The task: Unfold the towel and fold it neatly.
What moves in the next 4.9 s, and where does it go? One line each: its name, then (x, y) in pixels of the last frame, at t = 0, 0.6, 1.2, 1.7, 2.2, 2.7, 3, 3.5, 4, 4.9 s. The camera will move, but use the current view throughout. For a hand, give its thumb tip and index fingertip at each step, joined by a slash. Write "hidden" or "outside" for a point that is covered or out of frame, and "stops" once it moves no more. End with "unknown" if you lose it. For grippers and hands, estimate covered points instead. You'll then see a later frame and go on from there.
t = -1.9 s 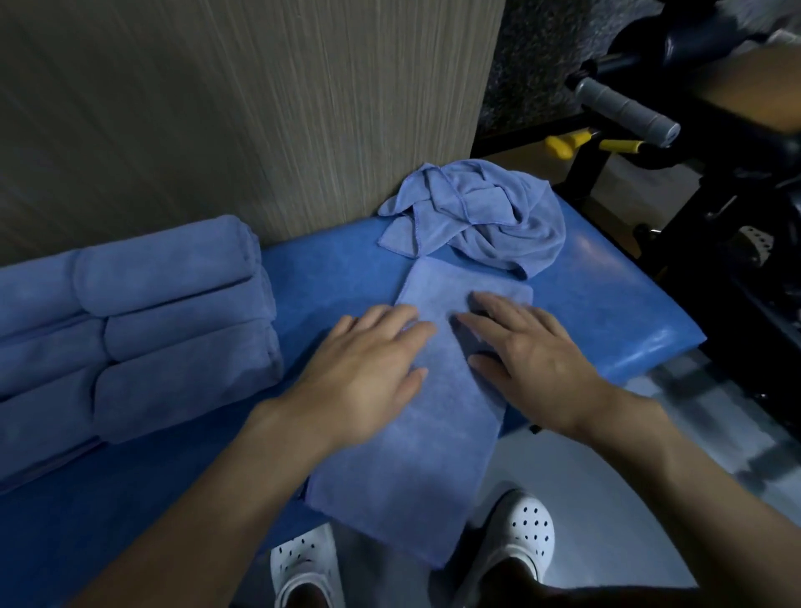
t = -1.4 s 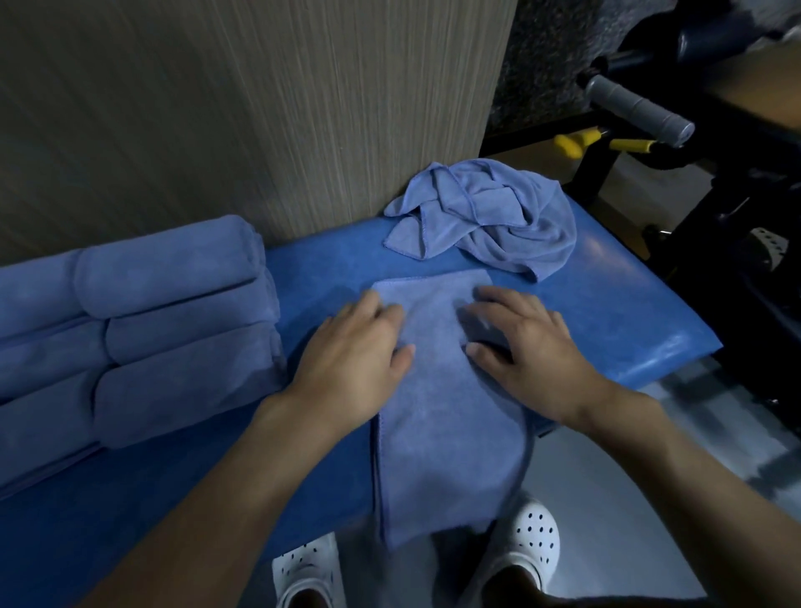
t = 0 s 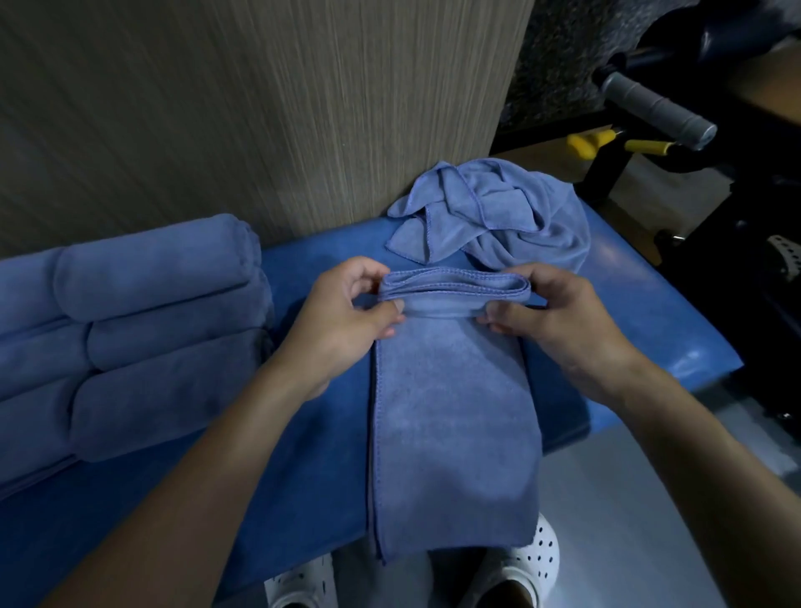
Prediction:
blue microfiber towel: (456, 407) (452, 423) (455, 423) (455, 420) (454, 388) (455, 408) (455, 411) (457, 370) (456, 363) (466, 373)
left hand: (397, 304)/(400, 283) (372, 349)/(381, 347) (416, 345)/(385, 358) (413, 358)/(399, 299) (400, 327)/(399, 287) (432, 346)/(407, 344) (442, 376)/(430, 334) (426, 350)/(416, 317) (449, 348)/(434, 338) (444, 409)/(431, 352)
right hand: (486, 311)/(488, 291) (509, 356)/(490, 337) (500, 340)/(505, 352) (486, 362)/(491, 309) (489, 332)/(504, 299) (492, 361)/(510, 339) (492, 366)/(494, 325) (489, 357)/(490, 309) (480, 396)/(510, 346) (480, 392)/(506, 354)

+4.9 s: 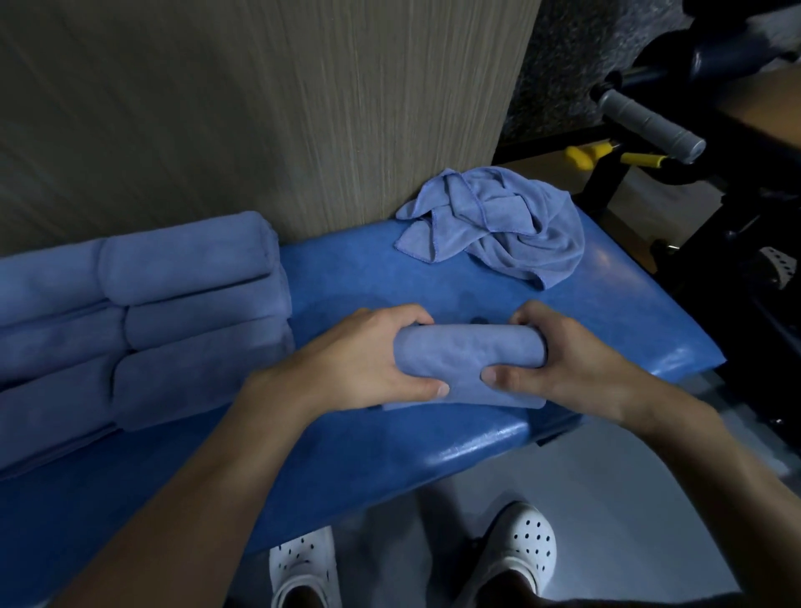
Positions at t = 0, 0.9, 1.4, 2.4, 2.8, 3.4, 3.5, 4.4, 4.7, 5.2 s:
blue microfiber towel: (468, 361) outside (27, 355) (53, 353) stops
blue Yoga Fitness towel: (497, 222) (497, 222) (497, 222) (503, 216) (528, 271) (533, 284) (538, 298) (461, 311) (452, 308) (433, 314)
left hand: (448, 388)/(436, 339) outside outside (494, 258)/(487, 248) (522, 277)/(515, 253) (571, 288)/(547, 302) (545, 279)/(536, 294) (460, 295)/(447, 332) (444, 324)/(428, 337) (393, 305)/(407, 308)
right hand: (481, 376)/(505, 343) (33, 336)/(78, 314) (53, 347)/(100, 335) (534, 290)/(530, 273) (553, 309)/(527, 310) (605, 329)/(582, 339) (605, 311)/(602, 316) (508, 310)/(492, 318) (493, 324)/(486, 301) (507, 297)/(517, 293)

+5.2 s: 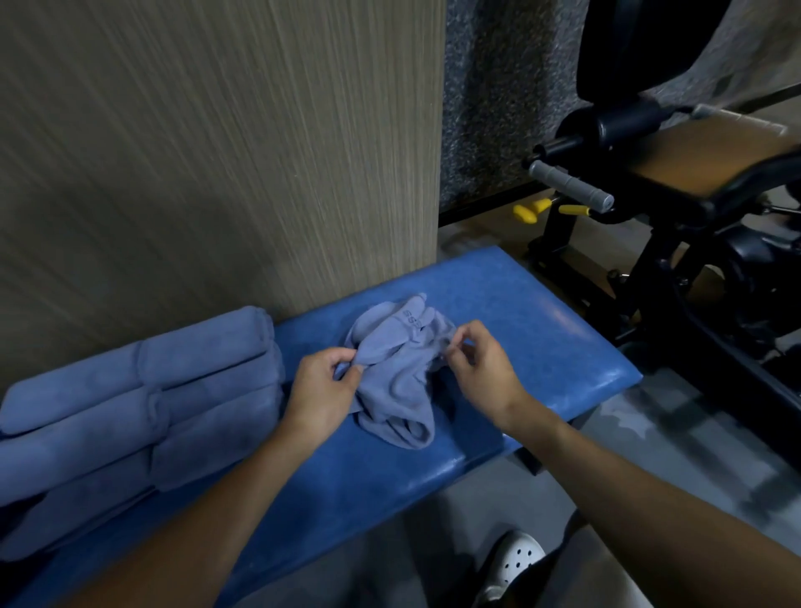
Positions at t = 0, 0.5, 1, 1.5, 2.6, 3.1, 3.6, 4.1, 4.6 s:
blue Yoga Fitness towel: (398, 367) (391, 370) (412, 322) (425, 349) (378, 359) (409, 355) (395, 365) (407, 369) (439, 364)
left hand: (361, 365)/(371, 366) (348, 359)/(361, 356) (340, 289)/(351, 289) (410, 321)/(392, 275) (334, 249)/(345, 250) (194, 239)/(203, 211) (189, 213)/(159, 205) (198, 258)/(193, 205) (180, 213)/(177, 227)
right hand: (450, 348)/(454, 345) (441, 348)/(439, 351) (484, 248)/(486, 267) (481, 235)/(488, 278) (415, 298)/(417, 320) (573, 155)/(559, 181) (568, 208)/(570, 183) (570, 270)/(558, 200) (673, 186)/(702, 213)

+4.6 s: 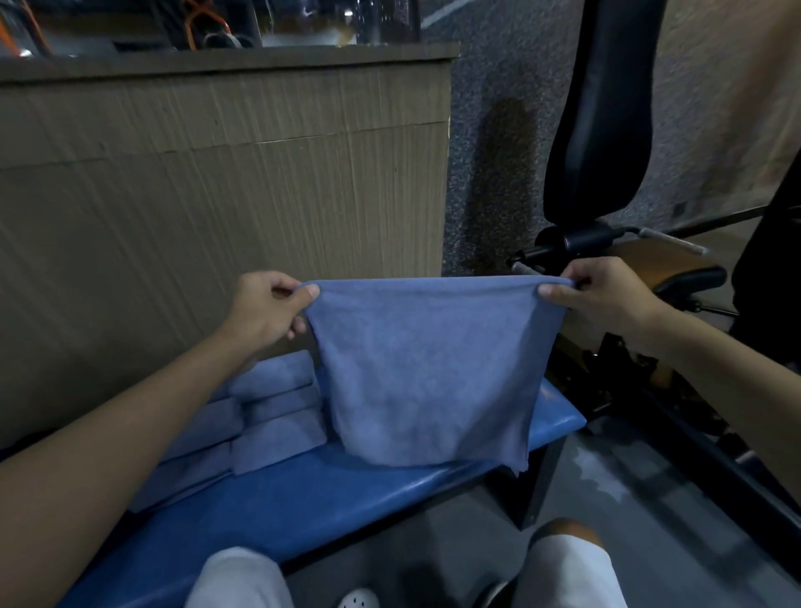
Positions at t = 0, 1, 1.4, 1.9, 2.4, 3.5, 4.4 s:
blue Yoga Fitness towel: (433, 370) (437, 407) (435, 426) (436, 440) (436, 444) (440, 437) (442, 428)
left hand: (312, 287)/(307, 294) (370, 420)/(372, 436) (389, 412)/(398, 415) (399, 413)/(409, 418) (394, 409)/(389, 402) (398, 396)/(392, 393) (395, 382)/(391, 382)
right hand: (543, 289)/(560, 302) (541, 437)/(535, 437) (529, 432)/(514, 431) (500, 415)/(498, 421) (501, 414)/(501, 406) (502, 387)/(505, 390) (511, 382)/(514, 384)

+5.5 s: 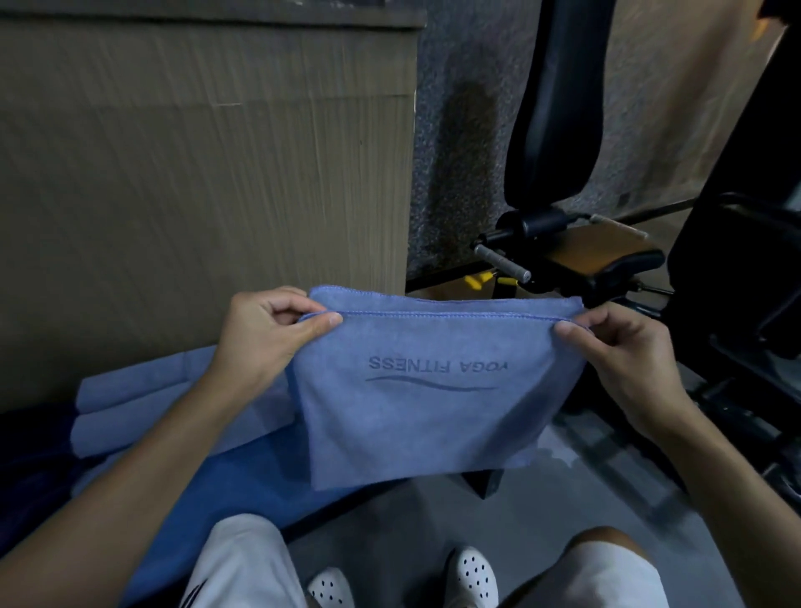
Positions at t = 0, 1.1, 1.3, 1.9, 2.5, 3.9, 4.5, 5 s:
blue Yoga Fitness towel: (433, 386) (456, 413) (456, 415) (459, 400) (452, 388) (414, 267) (417, 405) (416, 349)
left hand: (338, 320)/(333, 317) (339, 306)/(322, 313) (336, 305)/(319, 314) (329, 303)/(319, 306) (312, 289)/(317, 296) (316, 232)/(317, 236) (328, 434)/(328, 439) (343, 312)/(341, 316)
right hand: (558, 321)/(571, 338) (593, 326)/(612, 340) (601, 320)/(613, 338) (607, 317)/(624, 328) (601, 313)/(629, 319) (518, 240)/(514, 249) (524, 421)/(524, 441) (497, 312)/(495, 325)

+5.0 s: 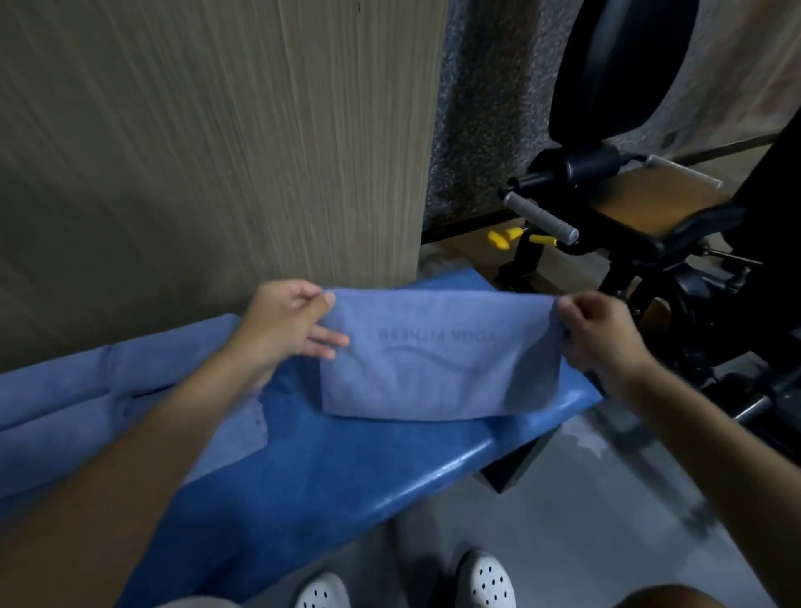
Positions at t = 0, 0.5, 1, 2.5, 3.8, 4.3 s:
blue Yoga Fitness towel: (441, 353) (447, 200) (446, 426) (431, 391) (436, 386) (440, 387)
left hand: (333, 296)/(329, 303) (293, 151)/(302, 164) (321, 464)/(320, 478) (359, 370)/(339, 381) (411, 384)/(402, 341) (424, 389)/(424, 351)
right hand: (561, 298)/(558, 320) (620, 164)/(619, 171) (589, 463)/(586, 489) (510, 359)/(529, 375) (475, 381)/(482, 357) (463, 389)/(471, 365)

